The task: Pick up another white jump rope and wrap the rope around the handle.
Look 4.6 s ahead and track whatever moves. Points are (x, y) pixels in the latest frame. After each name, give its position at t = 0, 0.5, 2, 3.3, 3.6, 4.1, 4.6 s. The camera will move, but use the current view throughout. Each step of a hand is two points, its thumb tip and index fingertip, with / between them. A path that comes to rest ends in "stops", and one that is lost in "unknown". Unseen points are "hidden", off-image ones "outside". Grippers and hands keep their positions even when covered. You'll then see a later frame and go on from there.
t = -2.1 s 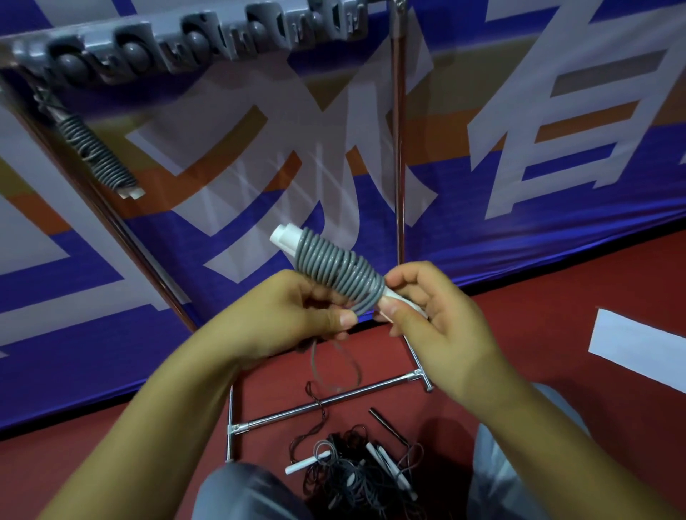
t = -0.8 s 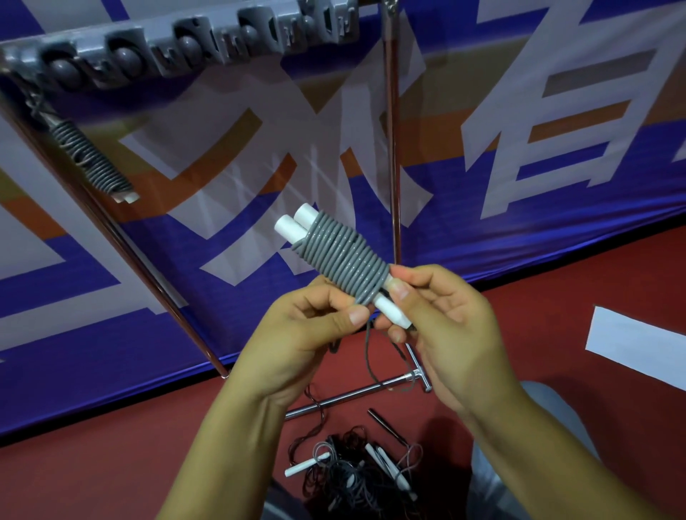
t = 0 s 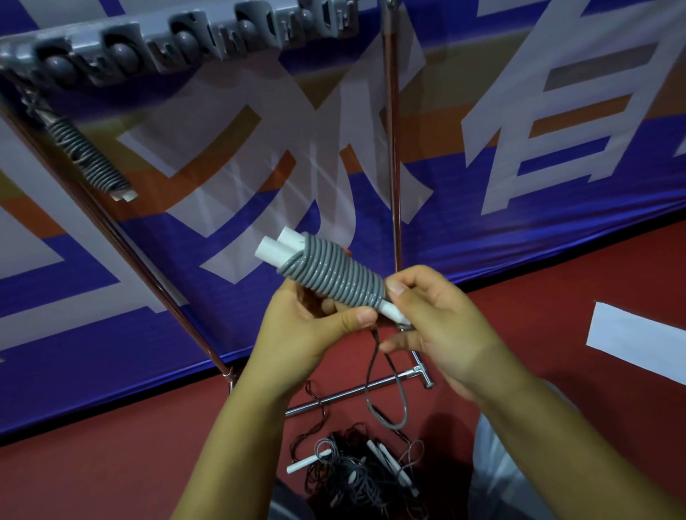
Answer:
white-handled jump rope with gray cord coiled around it: (334, 272) (319, 272) (351, 258) (339, 270) (344, 269) (334, 277) (322, 274)
left hand: (382, 321)/(355, 277) (368, 282)/(359, 290) (359, 328)/(384, 325) (383, 322)/(355, 300) (378, 319)/(354, 290) (373, 327)/(361, 288) (382, 303)/(353, 292)
right hand: (382, 285)/(376, 291) (360, 322)/(362, 281) (393, 278)/(384, 271) (388, 289)/(377, 287) (392, 297)/(369, 300) (382, 297)/(361, 311) (359, 331)/(366, 284)

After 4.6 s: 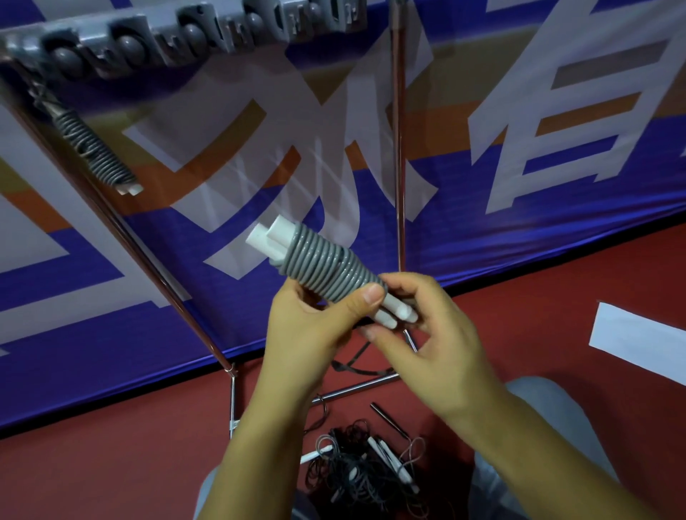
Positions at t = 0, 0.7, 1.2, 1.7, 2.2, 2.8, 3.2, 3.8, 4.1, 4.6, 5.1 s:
white-handled jump rope with gray cord coiled around it: (329, 269) (349, 261) (354, 261) (354, 262) (353, 259) (347, 276) (343, 255) (334, 261) (327, 255) (311, 263) (305, 249)
left hand: (389, 298)/(360, 287) (369, 295)/(371, 294) (373, 308)/(371, 307) (369, 305)/(392, 290) (358, 284)/(375, 311) (387, 329)/(385, 318) (376, 315)/(363, 298) (364, 317)/(361, 297) (363, 327)/(359, 283) (360, 310)/(367, 249) (354, 290)/(346, 284)
right hand: (366, 327)/(373, 280) (392, 304)/(408, 266) (391, 302)/(398, 268) (395, 294)/(398, 255) (395, 293)/(400, 255) (388, 302)/(389, 265) (385, 297)/(400, 269) (379, 298)/(383, 255) (376, 300)/(388, 247) (359, 286)/(351, 267) (357, 312)/(363, 271)

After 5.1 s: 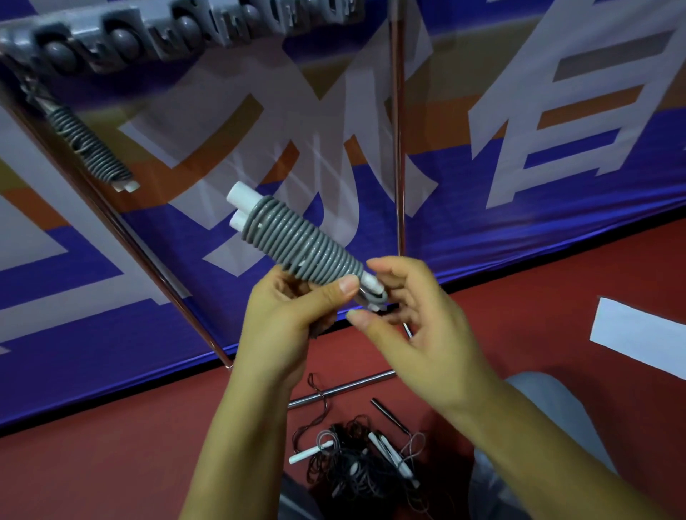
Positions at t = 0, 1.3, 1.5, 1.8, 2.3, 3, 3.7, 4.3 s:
white-handled jump rope with gray cord coiled around it: (302, 246) (327, 257) (329, 251) (330, 263) (337, 240) (319, 263) (308, 263) (331, 254)
left hand: (352, 287)/(345, 281) (377, 317)/(377, 321) (367, 312)/(352, 308) (349, 301)/(343, 311) (377, 283)/(369, 292) (372, 313)/(372, 301) (363, 287)/(371, 295) (354, 287)/(354, 300)
right hand: (355, 310)/(361, 268) (389, 287)/(389, 261) (387, 283)/(388, 258) (384, 281)/(381, 264) (393, 263)/(389, 251) (386, 274)/(371, 286) (362, 309)/(373, 278) (381, 294)/(376, 288)

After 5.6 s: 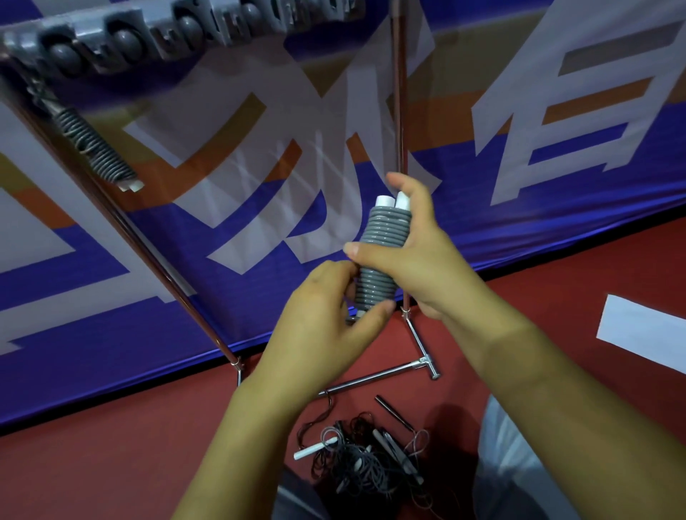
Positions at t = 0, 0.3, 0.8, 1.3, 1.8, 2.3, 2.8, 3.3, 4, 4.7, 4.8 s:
white-handled jump rope with gray cord coiled around it: (383, 257) (393, 256) (398, 274) (409, 284) (390, 263) (403, 272) (390, 277) (371, 279) (393, 325) (400, 327) (398, 328)
left hand: (398, 304)/(373, 273) (414, 362)/(394, 252) (416, 374)/(399, 271) (419, 369)/(397, 281) (396, 337)/(381, 262) (383, 319)/(392, 310) (349, 290)/(356, 281) (350, 270)/(343, 270) (365, 273)/(346, 258) (351, 279)/(362, 277) (351, 282)/(357, 281)
right hand: (344, 250)/(380, 172) (355, 247)/(390, 177) (365, 256)/(376, 202) (389, 265)/(390, 211) (353, 248)/(391, 181) (366, 261)/(402, 186) (377, 239)/(379, 238) (376, 246)/(361, 267) (359, 296)/(342, 252) (363, 300)/(344, 271) (348, 303)/(340, 273)

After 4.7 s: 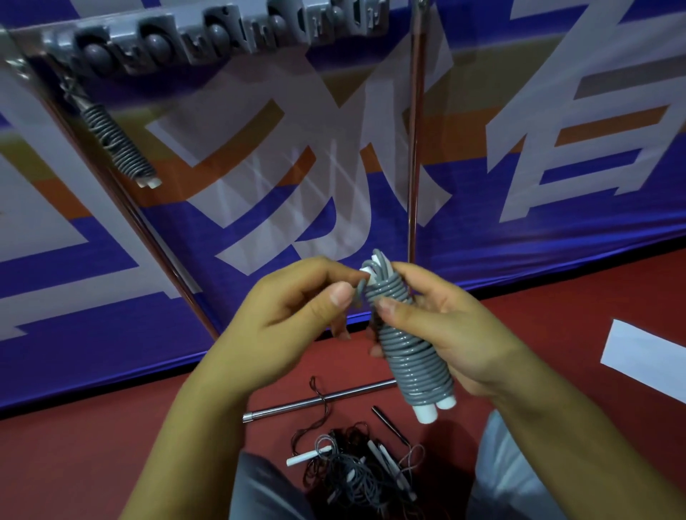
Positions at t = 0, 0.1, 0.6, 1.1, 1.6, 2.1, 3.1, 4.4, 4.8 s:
white-handled jump rope with gray cord coiled around it: (407, 339) (405, 340) (393, 329) (391, 301) (386, 302) (380, 292) (393, 287) (401, 257) (402, 291)
left hand: (363, 288)/(372, 287) (361, 291)/(367, 290) (340, 259)/(335, 277) (347, 277)/(336, 298) (355, 268)/(355, 289) (344, 278)/(350, 287) (352, 274)/(352, 265) (354, 251)/(350, 254) (367, 236)/(362, 261)
right hand: (372, 309)/(354, 280) (357, 312)/(350, 281) (366, 299)/(351, 258) (353, 309)/(347, 268) (374, 309)/(360, 254) (354, 304)/(354, 248) (369, 291)/(370, 244) (374, 257)/(387, 205) (376, 259)/(388, 212)

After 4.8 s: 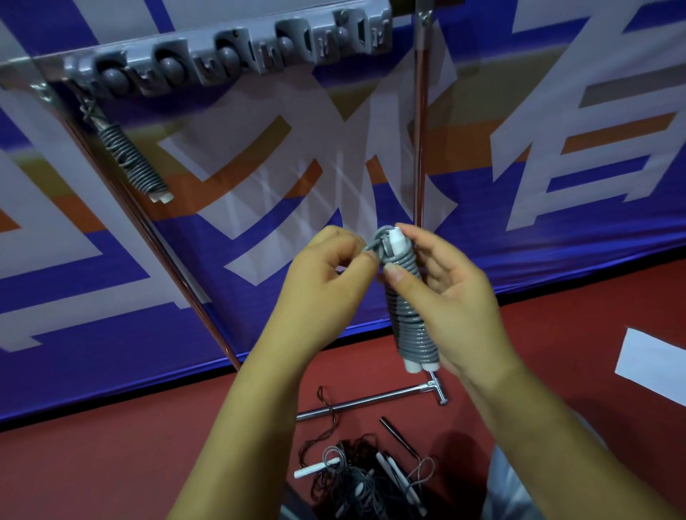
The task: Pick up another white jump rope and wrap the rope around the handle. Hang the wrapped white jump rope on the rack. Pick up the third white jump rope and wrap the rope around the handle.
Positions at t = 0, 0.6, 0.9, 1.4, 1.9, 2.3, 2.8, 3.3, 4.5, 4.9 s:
white-handled jump rope with gray cord coiled around it: (408, 303) (403, 286) (373, 276) (318, 233) (200, 180) (159, 152) (177, 154) hidden hidden hidden
white-handled jump rope with loose tangled cord: (400, 482) (400, 482) (400, 482) (400, 482) (400, 482) (400, 482) (400, 482) (400, 482) (400, 481) (392, 451)
left hand: (373, 250)/(368, 274) (370, 239)/(375, 258) (300, 204)/(316, 200) (268, 152)/(278, 160) (149, 78)/(160, 79) (115, 73)/(114, 66) (154, 116)/(139, 81) (336, 386)/(328, 370) (393, 457)/(392, 465) (380, 433)/(379, 432)
right hand: (382, 272)/(393, 227) (380, 247)/(397, 200) (351, 233)/(358, 197) (303, 195)/(301, 147) (176, 113)/(163, 119) (134, 82)/(135, 82) (151, 109)/(158, 97) (349, 377)/(354, 362) (395, 464)/(400, 467) (392, 439)/(399, 442)

